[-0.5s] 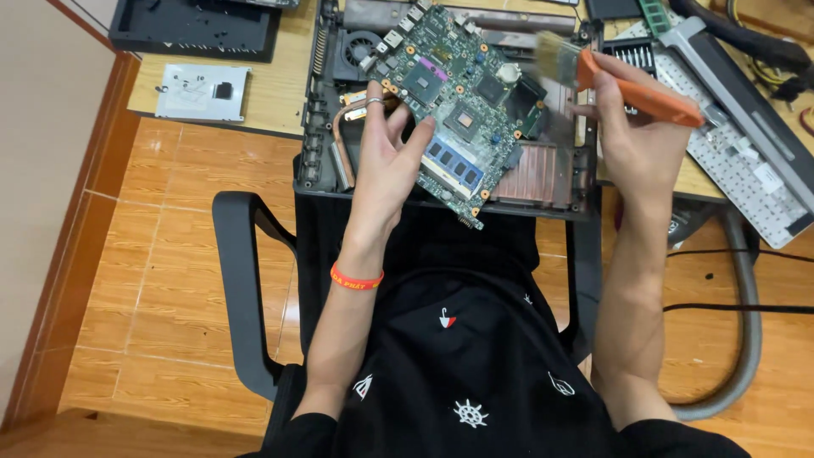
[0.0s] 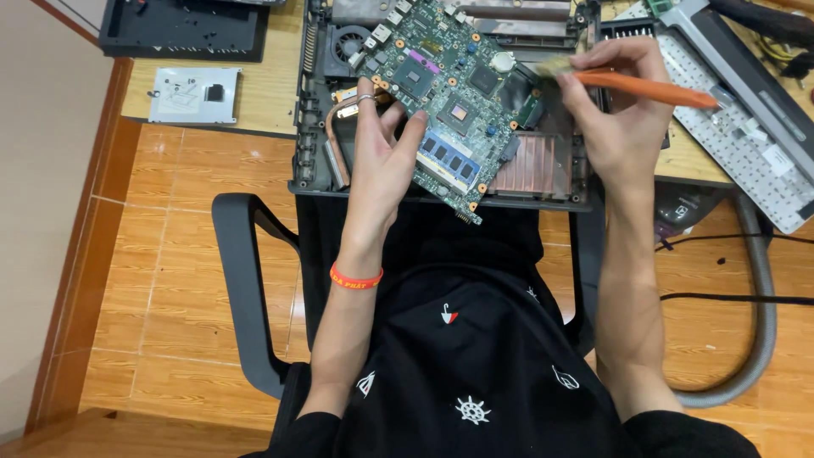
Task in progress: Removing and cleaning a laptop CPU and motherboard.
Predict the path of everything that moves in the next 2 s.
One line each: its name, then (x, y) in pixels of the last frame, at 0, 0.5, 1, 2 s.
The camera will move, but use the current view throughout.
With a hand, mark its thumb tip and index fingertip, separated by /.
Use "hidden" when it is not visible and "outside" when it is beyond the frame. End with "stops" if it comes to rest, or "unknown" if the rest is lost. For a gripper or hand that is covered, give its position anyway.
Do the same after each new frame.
orange-handled brush: (619, 83) (586, 124) (567, 143) (557, 109)
right hand: (571, 74)/(593, 66) (550, 110)/(577, 72) (537, 123)/(545, 106) (537, 99)/(545, 81)

